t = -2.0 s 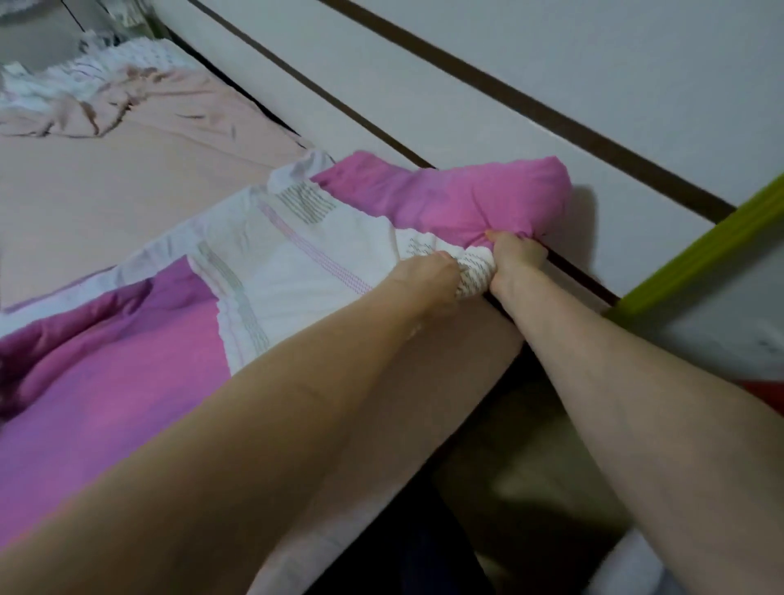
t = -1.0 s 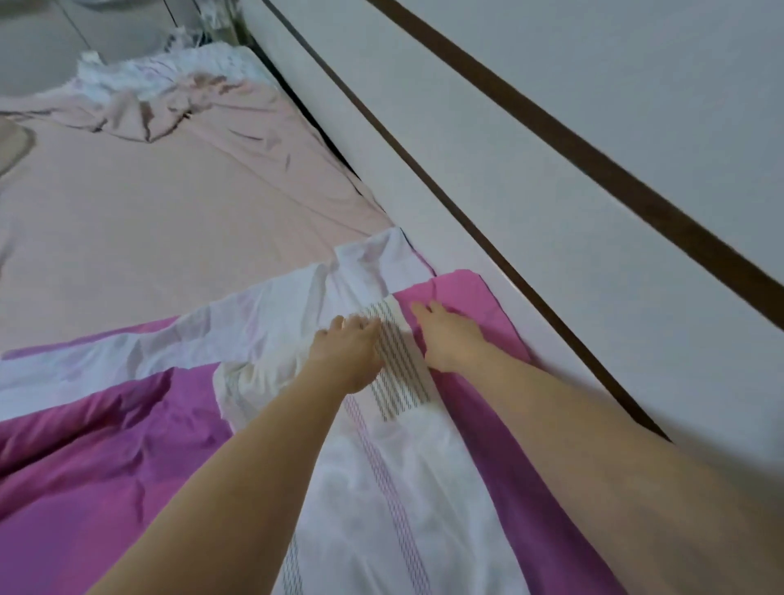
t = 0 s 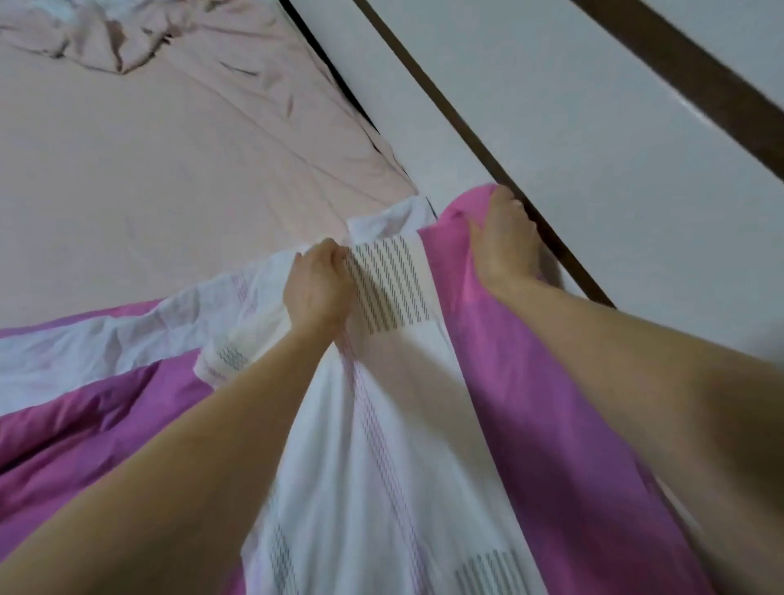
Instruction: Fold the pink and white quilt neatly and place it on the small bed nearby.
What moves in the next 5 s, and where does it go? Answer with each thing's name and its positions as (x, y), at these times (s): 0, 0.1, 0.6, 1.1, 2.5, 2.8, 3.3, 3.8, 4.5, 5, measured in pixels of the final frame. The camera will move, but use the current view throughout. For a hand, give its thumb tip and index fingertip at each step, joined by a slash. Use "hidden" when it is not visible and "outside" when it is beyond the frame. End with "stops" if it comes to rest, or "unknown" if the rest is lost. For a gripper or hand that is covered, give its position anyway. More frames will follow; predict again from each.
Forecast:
pink and white striped quilt: (349, 429) (358, 382) (364, 375) (229, 447) (10, 505) (5, 470) (79, 440) outside outside hidden
left hand: (327, 248)/(339, 263) (300, 184)/(312, 197) (355, 262)/(329, 228) (179, 332)/(162, 307) outside outside (3, 348)/(25, 340) outside outside unknown
right hand: (477, 205)/(503, 187) (458, 149)/(473, 126) (384, 247)/(388, 209) (245, 315)/(254, 307) (34, 361)/(16, 347) (17, 332)/(54, 335) (58, 368)/(80, 328) outside outside outside

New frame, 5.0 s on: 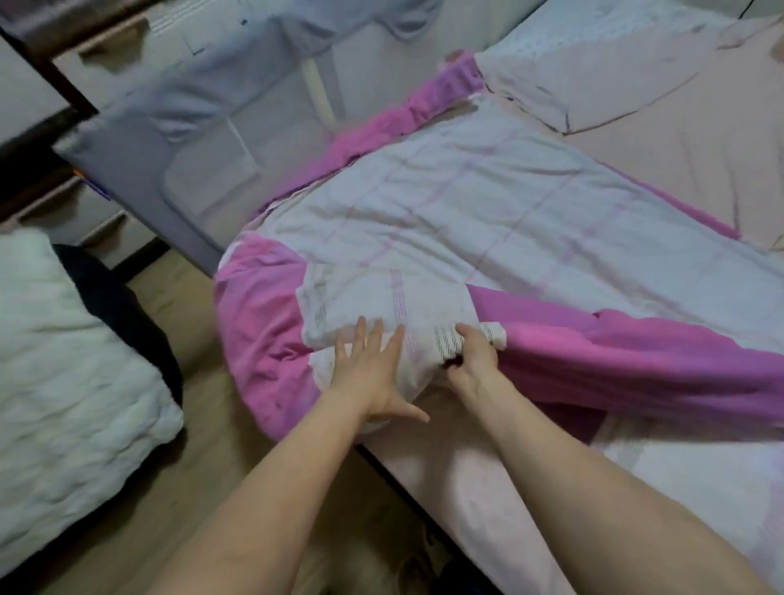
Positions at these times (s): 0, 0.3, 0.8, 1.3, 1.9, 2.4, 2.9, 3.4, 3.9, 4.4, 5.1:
pink and white striped quilt: (466, 282) (478, 240) (415, 209) (426, 222) (423, 145) (407, 175) (421, 124) (435, 138) (445, 151) (435, 131) (450, 134)
left hand: (426, 413)/(398, 319) (394, 321)/(332, 232) (353, 242)/(342, 161) (338, 266)/(345, 215) (363, 128)/(365, 96) (373, 122)/(381, 105) (403, 94)/(412, 96) (400, 79)/(412, 85) (391, 67)/(406, 47) (383, 82)/(399, 63) (448, 72)/(464, 62)
right hand: (445, 330)/(446, 324) (527, 164)/(523, 162) (413, 144)/(457, 172) (413, 276)/(424, 284) (453, 8)/(454, 12) (413, 125)/(455, 145) (460, 27)/(463, 23) (464, 93)/(481, 82) (471, 122)/(487, 119) (449, 56)/(460, 64) (495, 110)/(498, 106)

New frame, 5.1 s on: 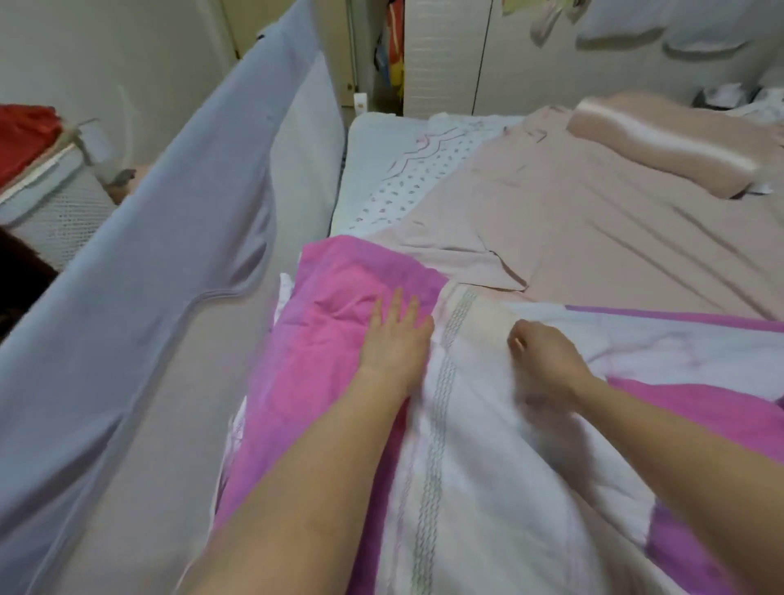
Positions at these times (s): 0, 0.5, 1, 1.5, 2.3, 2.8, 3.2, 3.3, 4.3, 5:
pink and white striped quilt: (484, 429) (589, 458) (598, 435) (745, 451) (668, 449) (626, 492) (528, 547) (517, 576) hidden hidden
left hand: (418, 335)/(427, 306) (550, 378)/(542, 367) (543, 336)/(538, 294) (736, 368)/(734, 326) (676, 374)/(654, 333) (353, 547)/(311, 516) outside outside outside unknown
right hand: (520, 354)/(514, 343) (652, 428)/(642, 425) (640, 361)/(628, 352) outside (684, 377)/(697, 345) (534, 517)/(523, 471) outside outside/(344, 554) unknown

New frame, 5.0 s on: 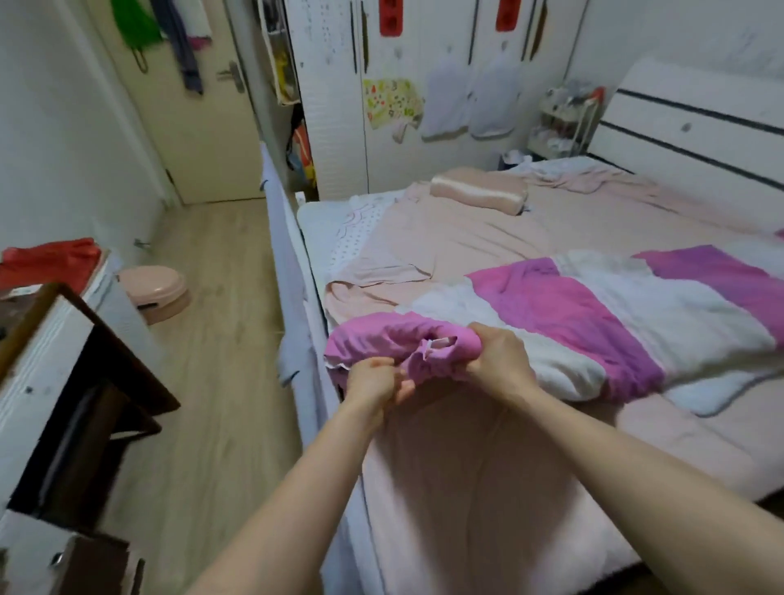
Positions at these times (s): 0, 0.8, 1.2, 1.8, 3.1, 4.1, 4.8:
pink and white striped quilt: (588, 319) (506, 272) (481, 236) (474, 198) (396, 221) (359, 205) (365, 215)
right hand: (450, 365)/(459, 341) (455, 374)/(487, 361) (409, 331)/(458, 289) (460, 217)/(466, 212) (345, 336)/(326, 337) (323, 247)/(335, 247) (327, 296)/(347, 294)

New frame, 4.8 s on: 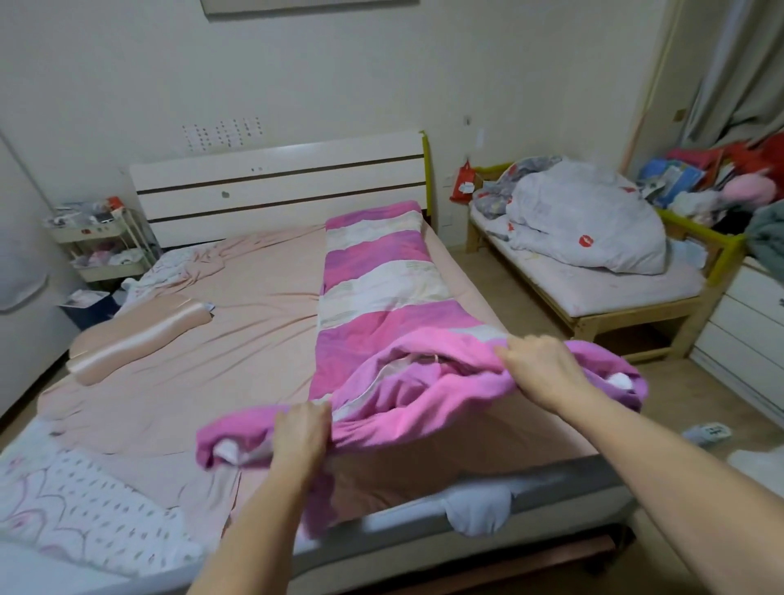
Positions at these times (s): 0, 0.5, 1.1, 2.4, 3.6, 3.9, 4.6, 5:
pink and white striped quilt: (386, 325) (410, 313) (397, 339) (394, 289) (400, 321) (401, 321) (420, 310) (417, 285)
left hand: (319, 412)/(322, 408) (345, 423)/(345, 417) (331, 453)/(337, 443) (361, 281)/(356, 273) (450, 386)/(453, 352) (460, 380)/(451, 349) (477, 343)/(470, 348) (444, 292)/(444, 308)
right hand: (511, 359)/(500, 350) (549, 420)/(548, 420) (570, 431)/(547, 411) (429, 283)/(431, 269) (486, 388)/(488, 385) (490, 365)/(494, 363) (476, 359)/(486, 355) (456, 302)/(458, 304)

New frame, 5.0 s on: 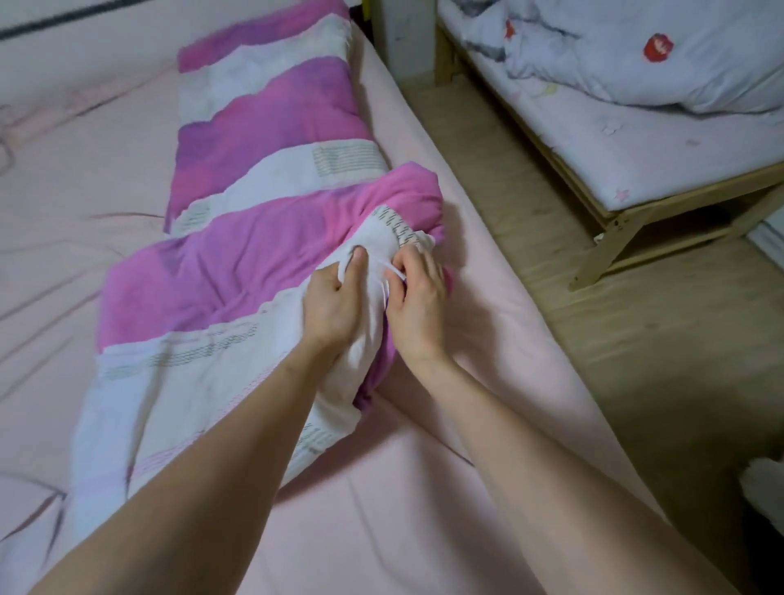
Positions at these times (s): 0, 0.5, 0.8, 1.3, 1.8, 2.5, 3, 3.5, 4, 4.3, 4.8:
pink and white striped quilt: (276, 239) (132, 164) (127, 174) (238, 157) (319, 182) (322, 282) (330, 274) (276, 290) (179, 344) (184, 341) (213, 338)
left hand: (356, 249)/(360, 293) (105, 175)/(168, 242) (178, 222)/(238, 285) (327, 182)/(309, 226) (515, 271)/(463, 211) (399, 387)/(412, 407) (393, 466)/(397, 489) (209, 511)/(207, 511) (119, 501)/(98, 550) (98, 532)/(105, 547) (41, 539)/(74, 526)
right hand: (392, 272)/(396, 276) (359, 206)/(357, 221) unknown

